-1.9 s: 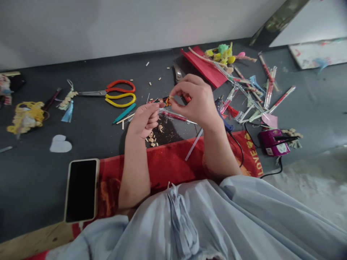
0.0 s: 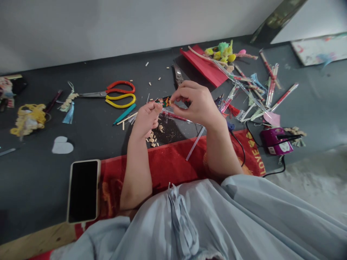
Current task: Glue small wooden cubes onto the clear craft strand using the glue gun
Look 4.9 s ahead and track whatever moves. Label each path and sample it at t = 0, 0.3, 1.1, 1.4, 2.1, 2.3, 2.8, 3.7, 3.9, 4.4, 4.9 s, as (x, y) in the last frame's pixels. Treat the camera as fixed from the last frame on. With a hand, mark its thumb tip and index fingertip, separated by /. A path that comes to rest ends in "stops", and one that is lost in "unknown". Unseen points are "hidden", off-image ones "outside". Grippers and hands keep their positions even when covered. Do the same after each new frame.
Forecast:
small wooden craft assembly: (161, 105) (162, 106) (164, 109) (165, 110) (164, 109) (164, 108) (165, 106) (162, 106) (154, 105) (144, 104) (144, 103)
left hand: (164, 103)/(158, 112) (165, 103)/(161, 113) (171, 111)/(162, 112) (170, 110)/(163, 110) (165, 108)/(162, 110) (165, 108)/(165, 109) (166, 106)/(165, 109) (162, 105)/(158, 111) (155, 102)/(154, 109) (143, 98)/(141, 107) (144, 99)/(143, 106)
right hand: (174, 104)/(172, 105) (172, 106)/(170, 106) (171, 105)/(170, 104) (174, 104)/(172, 104) (173, 104)/(171, 104) (173, 104)/(171, 104) (169, 106)/(168, 106) (167, 108)/(160, 106) (169, 102)/(168, 105) (159, 123)/(157, 126) (155, 123)/(155, 125)

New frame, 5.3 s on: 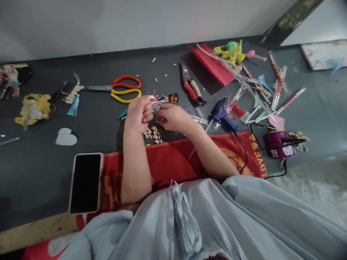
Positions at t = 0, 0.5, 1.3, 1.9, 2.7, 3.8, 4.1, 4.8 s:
small wooden craft assembly: (152, 98) (154, 99) (162, 102) (163, 103) (163, 102) (163, 101) (164, 97) (165, 99)
small wooden cube: (157, 120) (159, 112) (165, 103) (166, 103) (165, 104) (165, 101) hidden hidden
left hand: (153, 92)/(152, 100) (154, 94)/(154, 101) (164, 102)/(160, 104) (165, 103)/(161, 105) (166, 101)/(161, 105) (165, 97)/(161, 105) (166, 96)/(162, 98) (167, 99)/(164, 101)
right hand: (160, 120)/(159, 122) (160, 113)/(159, 115) (163, 104)/(163, 103) (163, 103)/(163, 103) (164, 106)/(162, 100) (164, 101)/(164, 102) (165, 98)/(165, 99) (165, 99)/(166, 101)

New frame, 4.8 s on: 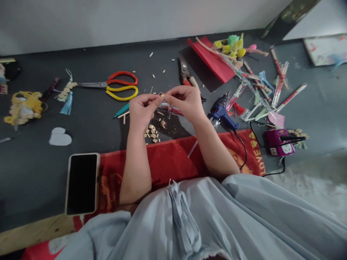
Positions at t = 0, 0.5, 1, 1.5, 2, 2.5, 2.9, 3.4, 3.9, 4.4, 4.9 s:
small wooden craft assembly: (163, 96) (163, 96) (162, 95) (162, 94) (163, 95) (176, 89) (174, 90) (162, 95) (162, 101) (163, 103) (163, 104)
left hand: (165, 97)/(161, 99) (165, 98)/(161, 100) (163, 96)/(162, 95) (163, 95)/(161, 97) (157, 92)/(155, 96) (118, 89)/(119, 99) unknown
right hand: (162, 97)/(164, 99) (162, 98)/(164, 99) (163, 95)/(163, 97) (165, 98)/(159, 94) (166, 97)/(163, 97) (179, 86)/(170, 90) (176, 91)/(172, 92) (165, 99)/(161, 96) (162, 102)/(162, 100) (163, 103)/(161, 102) (163, 105)/(161, 105)

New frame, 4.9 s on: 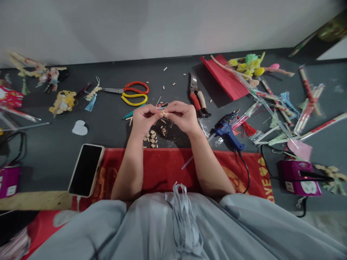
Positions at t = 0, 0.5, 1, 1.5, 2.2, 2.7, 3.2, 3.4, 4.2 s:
small wooden craft assembly: (163, 113) (164, 107) (164, 108) (164, 109) (163, 107) (155, 104) (156, 102) stops
left hand: (165, 116)/(160, 116) (165, 109)/(162, 112) (164, 108)/(162, 110) (167, 110)/(163, 112) (164, 107)/(161, 109) (155, 101)/(155, 104) (155, 100)/(156, 103) stops
right hand: (162, 115)/(161, 114) (167, 108)/(162, 107) (164, 110)/(163, 107) (165, 109)/(163, 109) (165, 111)/(162, 107) (174, 112)/(176, 118) (188, 124)/(190, 128) (213, 126)/(212, 126) (228, 135)/(234, 132)

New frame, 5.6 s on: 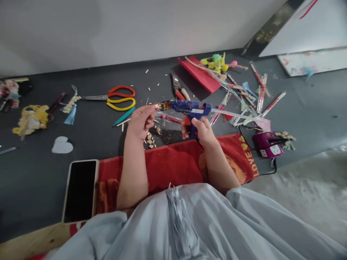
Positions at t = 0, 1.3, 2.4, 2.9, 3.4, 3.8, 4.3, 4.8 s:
blue hot glue gun: (191, 111) (189, 111) (192, 110) (194, 110) (201, 108) (220, 114) (211, 119) (211, 119)
right hand: (189, 119)/(184, 125) (189, 120)/(186, 128) (190, 119)/(185, 129) (191, 119)/(187, 129) (197, 117)/(192, 123) (219, 124)/(221, 114) (219, 112)/(214, 109) (195, 95)/(194, 94)

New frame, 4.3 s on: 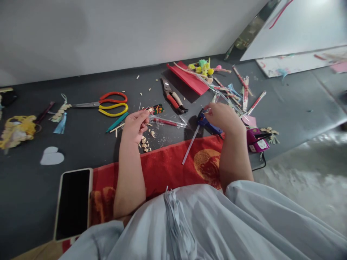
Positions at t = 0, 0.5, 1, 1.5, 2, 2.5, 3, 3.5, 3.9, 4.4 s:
small wooden cube: hidden hidden (170, 100) (153, 109) (153, 111) (152, 112) (153, 112) (154, 116) stops
right hand: (208, 113)/(205, 111) (186, 98)/(185, 98) (170, 101)/(170, 101) (153, 110)/(154, 110) (153, 112)/(153, 112) (153, 113)/(153, 113) (152, 115)/(154, 114) (154, 118)/(151, 115) stops

